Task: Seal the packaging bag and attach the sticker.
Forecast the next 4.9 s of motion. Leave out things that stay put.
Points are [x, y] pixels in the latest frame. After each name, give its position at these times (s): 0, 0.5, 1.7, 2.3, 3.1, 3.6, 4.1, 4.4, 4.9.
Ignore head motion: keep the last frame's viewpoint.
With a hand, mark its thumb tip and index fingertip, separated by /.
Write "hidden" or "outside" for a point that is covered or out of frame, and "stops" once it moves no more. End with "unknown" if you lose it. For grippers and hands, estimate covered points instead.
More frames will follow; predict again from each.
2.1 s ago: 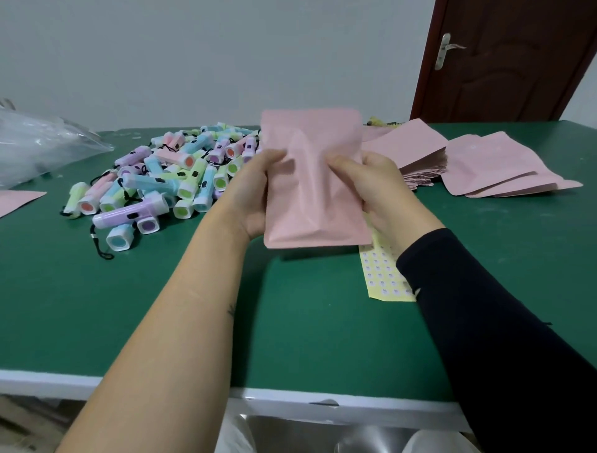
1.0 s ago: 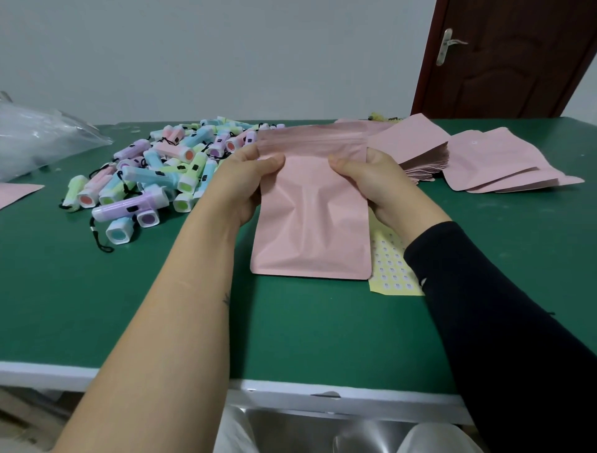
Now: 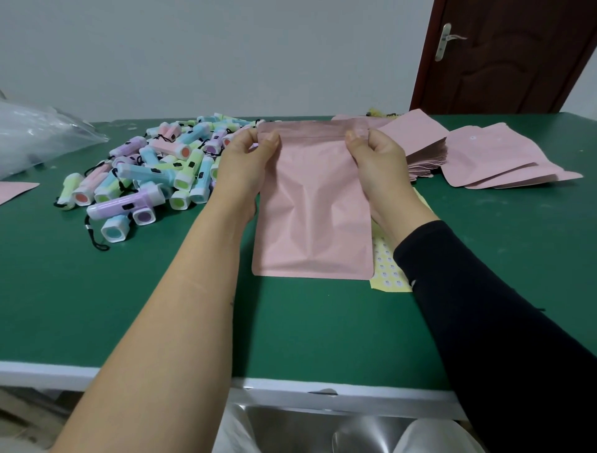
filled pink packaging bag: [312, 200] [310, 200] [319, 181] [295, 143] [281, 194] [273, 201] stops
yellow sticker sheet: [388, 261] [388, 261] [388, 261] [388, 261] [388, 261] [436, 242] [411, 228] [400, 223] [398, 224]
left hand: [278, 138]/[275, 146] [289, 144]/[287, 148] [291, 157]/[293, 164] [285, 155]/[286, 143] [254, 174]/[236, 157] [382, 244]/[369, 211] [361, 216]/[350, 202] [356, 194]/[352, 197] [356, 192]/[348, 200]
right hand: [349, 133]/[346, 153] [349, 131]/[342, 155] [377, 121]/[364, 144] [318, 161]/[320, 158] [375, 175]/[372, 166] [390, 201]/[382, 197] [374, 215]/[374, 205] [375, 197]/[375, 196] [372, 193]/[372, 187]

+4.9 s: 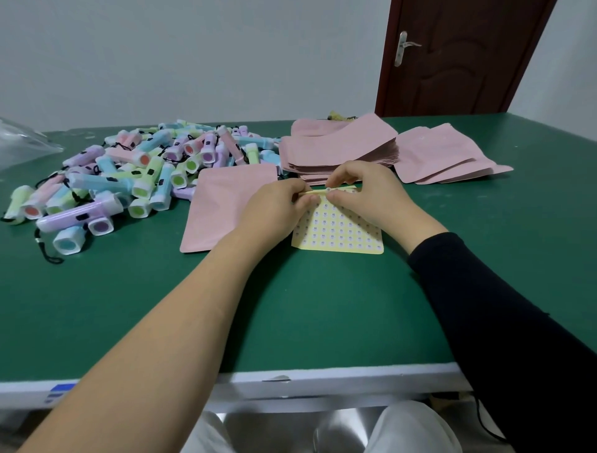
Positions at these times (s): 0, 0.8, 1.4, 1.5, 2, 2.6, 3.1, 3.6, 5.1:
filled pink packaging bag: [228, 205] [228, 205] [241, 205] [237, 206] [234, 180] [241, 192] [241, 193] [242, 195] [262, 193]
yellow sticker sheet: [336, 219] [339, 219] [330, 234] stops
small round sticker: [329, 190] [333, 175] [304, 169] [299, 168] [276, 164] [277, 156] [275, 153] [274, 155] [284, 154]
left hand: [313, 192]/[306, 200] [316, 194]/[307, 198] [234, 173]/[216, 162] [211, 186]/[188, 182] [227, 161]/[230, 155] [223, 153]/[238, 151] [225, 153]/[238, 154] [225, 150]/[238, 149] [236, 165]/[245, 145]
right hand: [326, 192]/[325, 187] [333, 172]/[334, 173] [328, 198]/[323, 204] [327, 185]/[322, 190] [275, 164]/[272, 171] [283, 156]/[283, 162] [282, 148]/[280, 149] [282, 150]/[279, 151] [291, 145]/[290, 156]

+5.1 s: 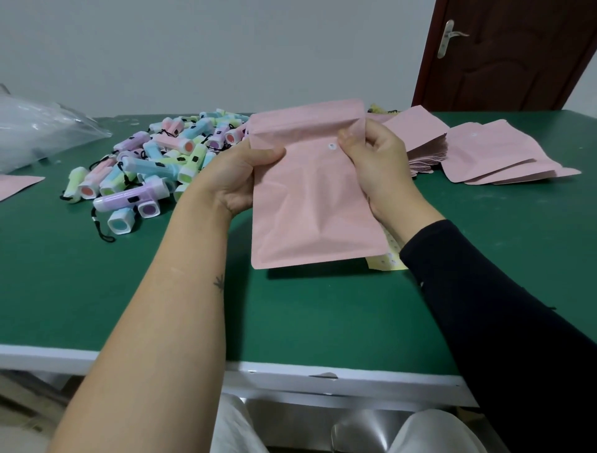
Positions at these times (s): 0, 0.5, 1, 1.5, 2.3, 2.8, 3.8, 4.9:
filled pink packaging bag: [313, 185] [304, 180] [299, 139] [286, 135] [294, 138] [310, 132] [296, 140] [318, 196]
small round sticker: [332, 146] [315, 138] [311, 99] [280, 94] [288, 102] [307, 93] [273, 104] [346, 158]
left hand: [283, 155]/[292, 135] [267, 138]/[274, 131] [293, 149]/[294, 141] [285, 145]/[285, 142] [290, 148]/[289, 144] [318, 166]/[322, 150] [239, 139]/[239, 142] [301, 136]/[293, 116]
right hand: [340, 137]/[338, 148] [321, 145]/[323, 160] [329, 146]/[334, 140] [322, 155]/[330, 165] [333, 156]/[339, 174] [347, 150]/[351, 169] [316, 158]/[323, 156] [343, 131]/[343, 126]

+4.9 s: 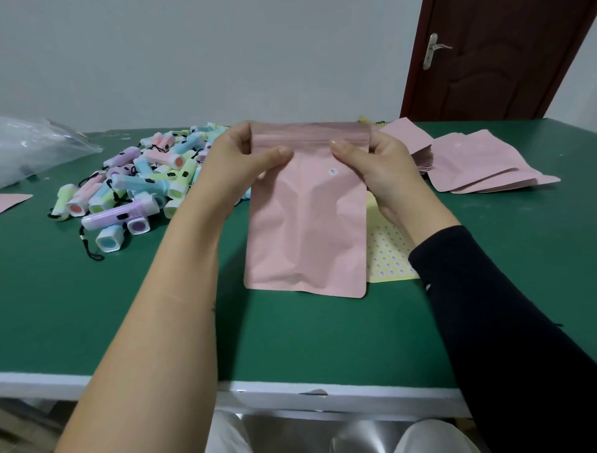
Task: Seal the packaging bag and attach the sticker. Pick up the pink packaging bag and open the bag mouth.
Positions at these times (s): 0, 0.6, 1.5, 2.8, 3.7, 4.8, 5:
filled pink packaging bag: [307, 210] [312, 230] [304, 172] [501, 105] [473, 136] [461, 149] [461, 149]
small round sticker: [333, 172] [336, 190] [314, 133] hidden hidden hidden hidden
left hand: [289, 152]/[281, 133] [296, 162]/[288, 167] [294, 171]/[293, 168] [364, 235]/[356, 211] stops
right hand: [329, 146]/[329, 142] [329, 163]/[331, 162] [333, 172]/[329, 175] [488, 135]/[485, 133] [471, 155]/[471, 153] [404, 157]/[385, 134] [375, 163]/[362, 152]

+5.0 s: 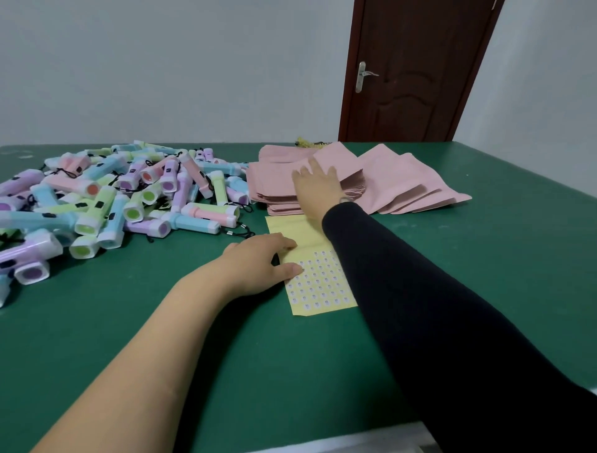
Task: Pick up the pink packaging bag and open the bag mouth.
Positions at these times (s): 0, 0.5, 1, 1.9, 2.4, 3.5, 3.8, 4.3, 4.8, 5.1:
empty pink packaging bag: [298, 172] [293, 171] [231, 117] [159, 216] [154, 213] [208, 84] [217, 68] [188, 93] [183, 98] [175, 100]
left hand: [302, 262]/[296, 239] [303, 263]/[297, 237] [270, 197]/[214, 165] [252, 207]/[244, 195] [242, 192]/[234, 182] [248, 123]/[238, 116] [242, 142]/[235, 137] [236, 153]/[232, 146] [236, 142]/[234, 134] [232, 141]/[237, 127]
right hand: [312, 187]/[300, 176] [318, 191]/[312, 192] [305, 110]/[293, 125] [258, 187]/[244, 187] [238, 193]/[225, 187] [248, 112]/[248, 116] [239, 133]/[239, 133] [235, 142]/[235, 140] [240, 132]/[241, 131] [237, 136]/[242, 127]

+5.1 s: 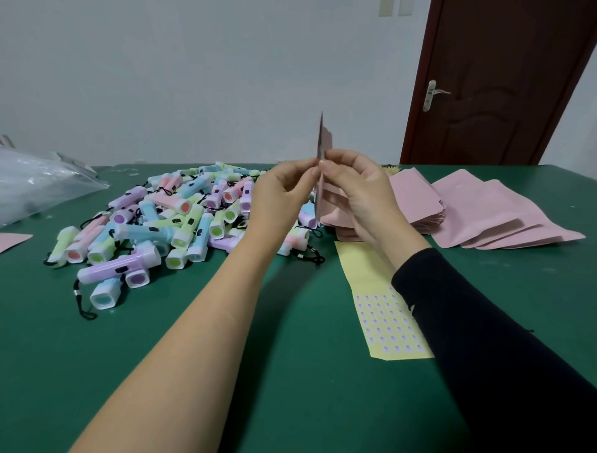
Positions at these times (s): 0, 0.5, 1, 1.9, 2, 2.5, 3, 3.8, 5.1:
empty pink packaging bag: [324, 157] [332, 161] [305, 181] [326, 190] [327, 188] [321, 177] [310, 174] [314, 183] [344, 186]
left hand: [314, 170]/[321, 157] [317, 179]/[323, 180] [308, 197]/[325, 201] [291, 213]/[289, 168] [301, 218]/[307, 172] [318, 196]/[309, 172] [313, 163]/[353, 179] [307, 165]/[346, 175] [351, 190]/[368, 202]
right hand: [321, 165]/[326, 157] [338, 174]/[333, 185] [338, 199]/[325, 184] [356, 205]/[342, 162] [351, 203]/[342, 159] [343, 195]/[319, 140] [337, 195]/[299, 150] [350, 182]/[342, 150] [400, 257]/[392, 238]

